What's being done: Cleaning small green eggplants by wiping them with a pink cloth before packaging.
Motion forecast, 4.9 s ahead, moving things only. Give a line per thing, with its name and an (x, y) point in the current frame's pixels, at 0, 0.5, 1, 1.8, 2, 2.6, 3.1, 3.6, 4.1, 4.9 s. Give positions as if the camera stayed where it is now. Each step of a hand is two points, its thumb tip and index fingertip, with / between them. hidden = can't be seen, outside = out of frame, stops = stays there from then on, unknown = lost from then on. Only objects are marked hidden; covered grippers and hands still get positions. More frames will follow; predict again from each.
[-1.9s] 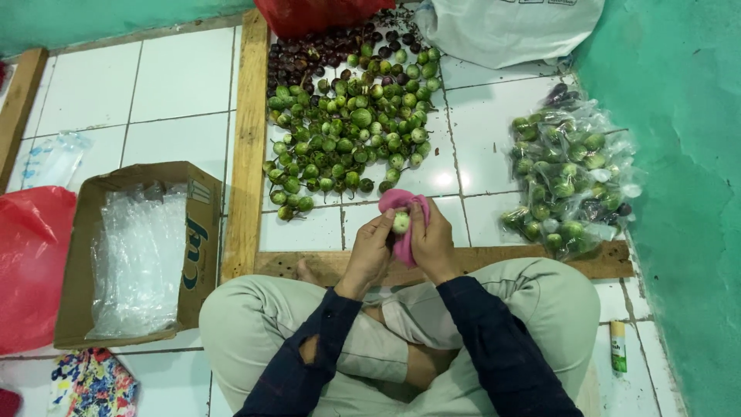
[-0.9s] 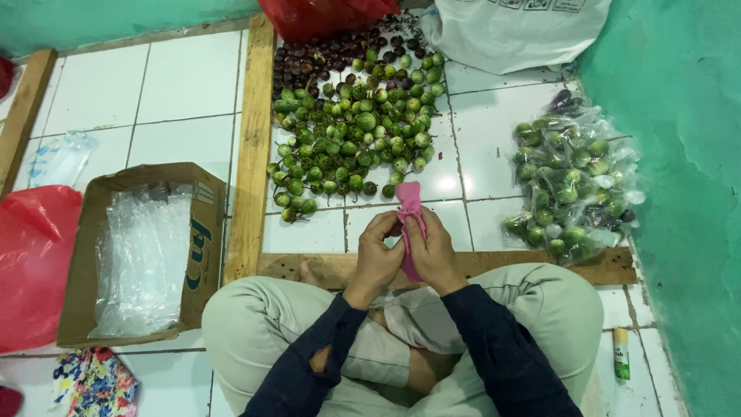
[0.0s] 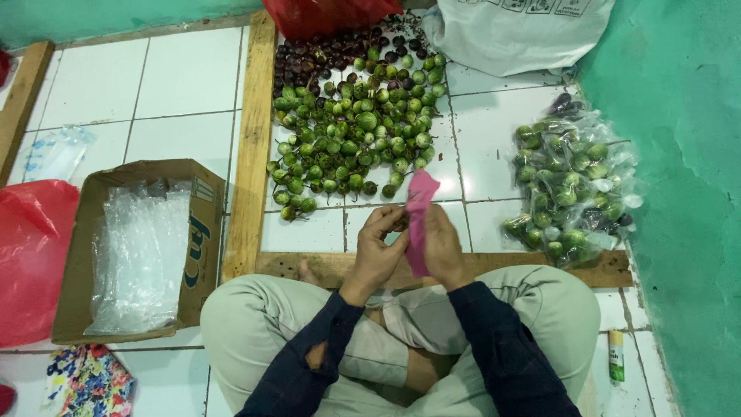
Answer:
pink cloth: (419, 218) (418, 232) (418, 235) (422, 235) (413, 226) (416, 234) (412, 222) (413, 235) (417, 249) (418, 238)
small green eggplant: (403, 217) (407, 219) (407, 219) (411, 219) (401, 217) (405, 221) (395, 217) (404, 228) (365, 249) hidden
left hand: (413, 228)/(408, 205) (417, 231)/(407, 203) (413, 230)/(409, 205) (415, 230)/(407, 205) (411, 226)/(406, 207) (415, 230)/(408, 210) (395, 210)/(404, 212) (397, 221)/(415, 231) (376, 253)/(370, 248) (362, 261)/(352, 246)
right hand: (432, 206)/(408, 229) (419, 207)/(404, 215) (428, 204)/(411, 211) (426, 207)/(414, 208) (415, 211)/(401, 211) (416, 211)/(404, 209) (424, 215)/(402, 205) (419, 213)/(414, 223) (405, 226)/(416, 212) (428, 231)/(427, 213)

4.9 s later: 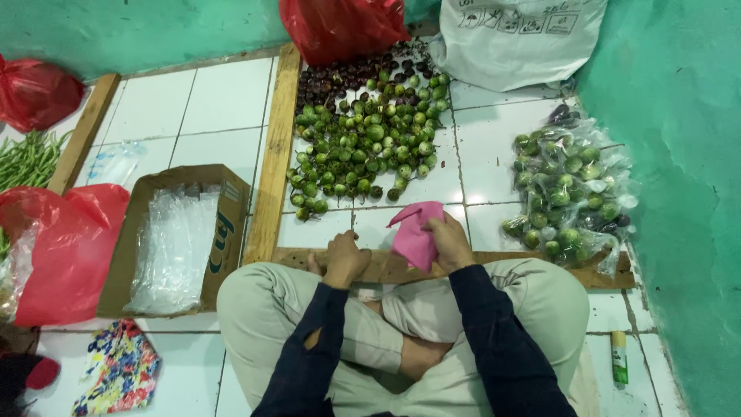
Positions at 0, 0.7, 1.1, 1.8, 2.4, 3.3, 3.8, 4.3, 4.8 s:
pink cloth: (416, 233) (405, 211) (420, 217) (420, 211) (414, 212) (418, 203) (414, 211) (405, 203) (413, 205)
small green eggplant: (376, 191) (376, 191) (376, 191) (378, 185) (385, 192) (400, 206) (392, 206) (385, 206) (396, 206)
left hand: (364, 252)/(356, 240) (400, 204)/(408, 210) (403, 210)/(402, 220) (377, 181)/(381, 181) (403, 209)/(409, 207) (397, 202)/(402, 209) (400, 208)/(403, 202) (383, 199)/(384, 187) (391, 202)/(398, 193)
right hand: (425, 226)/(426, 211) (421, 199)/(442, 196) (425, 203)/(420, 210) (423, 197)/(424, 199) (420, 202)/(417, 216) (416, 194)/(413, 203) (413, 199)/(413, 218) (398, 202)/(399, 211) (409, 196)/(408, 204)

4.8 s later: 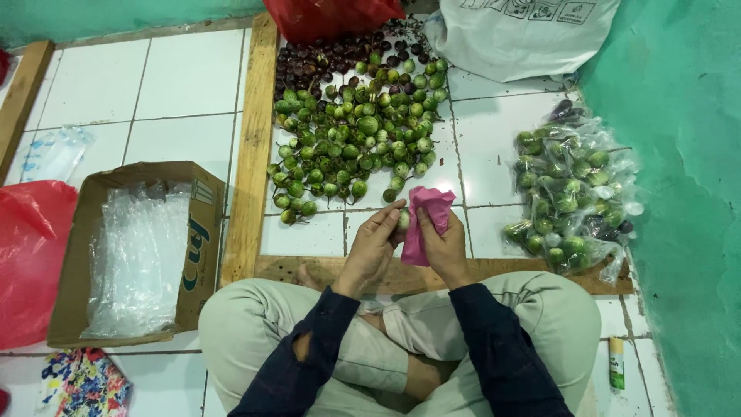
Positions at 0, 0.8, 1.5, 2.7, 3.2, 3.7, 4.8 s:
left hand: (397, 215)/(402, 203) (410, 229)/(387, 191) (410, 224)/(404, 202) (412, 231)/(412, 208) (409, 229)/(407, 207) (412, 232)/(413, 207) (416, 230)/(408, 202)
right hand: (420, 211)/(418, 220) (410, 213)/(402, 219) (433, 205)/(420, 221) (423, 210)/(420, 231) (429, 212)/(423, 229) (409, 213)/(412, 228) (408, 219)/(409, 225)

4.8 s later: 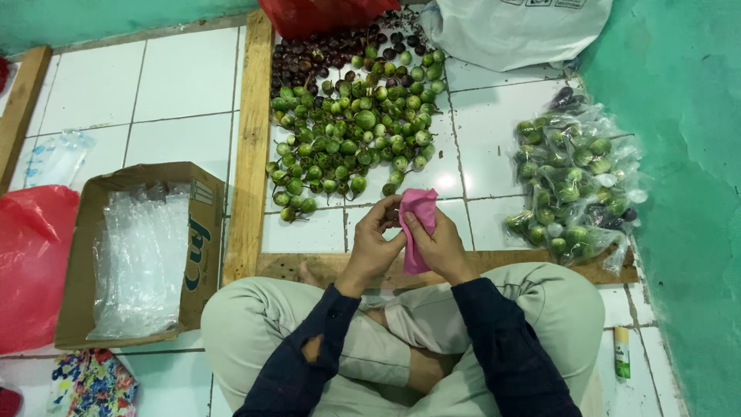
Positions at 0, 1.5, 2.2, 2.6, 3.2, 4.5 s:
pink cloth: (417, 222) (426, 216) (422, 216) (430, 216) (426, 220) (426, 222)
small green eggplant: (395, 215) (406, 214) stops
right hand: (405, 213)/(407, 219) (421, 196)/(412, 218) (414, 205)/(408, 221) (436, 204)/(425, 219) (428, 205)/(420, 222) (418, 209)/(419, 227)

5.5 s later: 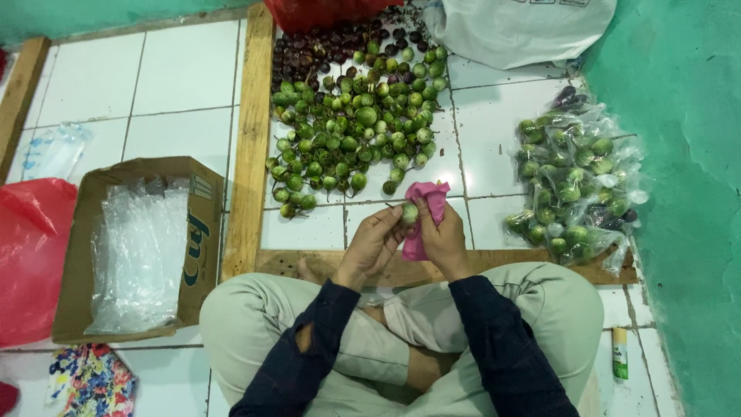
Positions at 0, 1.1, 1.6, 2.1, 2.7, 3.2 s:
pink cloth: (424, 215) (421, 233) (427, 234) (435, 227) (424, 218) (422, 217)
small green eggplant: (409, 213) (380, 246) (380, 270) stops
left hand: (399, 208)/(407, 212) (390, 240)/(393, 233) (382, 269)/(382, 265) (381, 236)/(375, 223) (384, 198)/(378, 183) (396, 187)/(397, 184)
right hand: (422, 204)/(421, 216) (423, 217)/(420, 232) (428, 219)/(426, 227) (429, 220)/(439, 220) (415, 214)/(427, 212) (417, 206)/(422, 210)

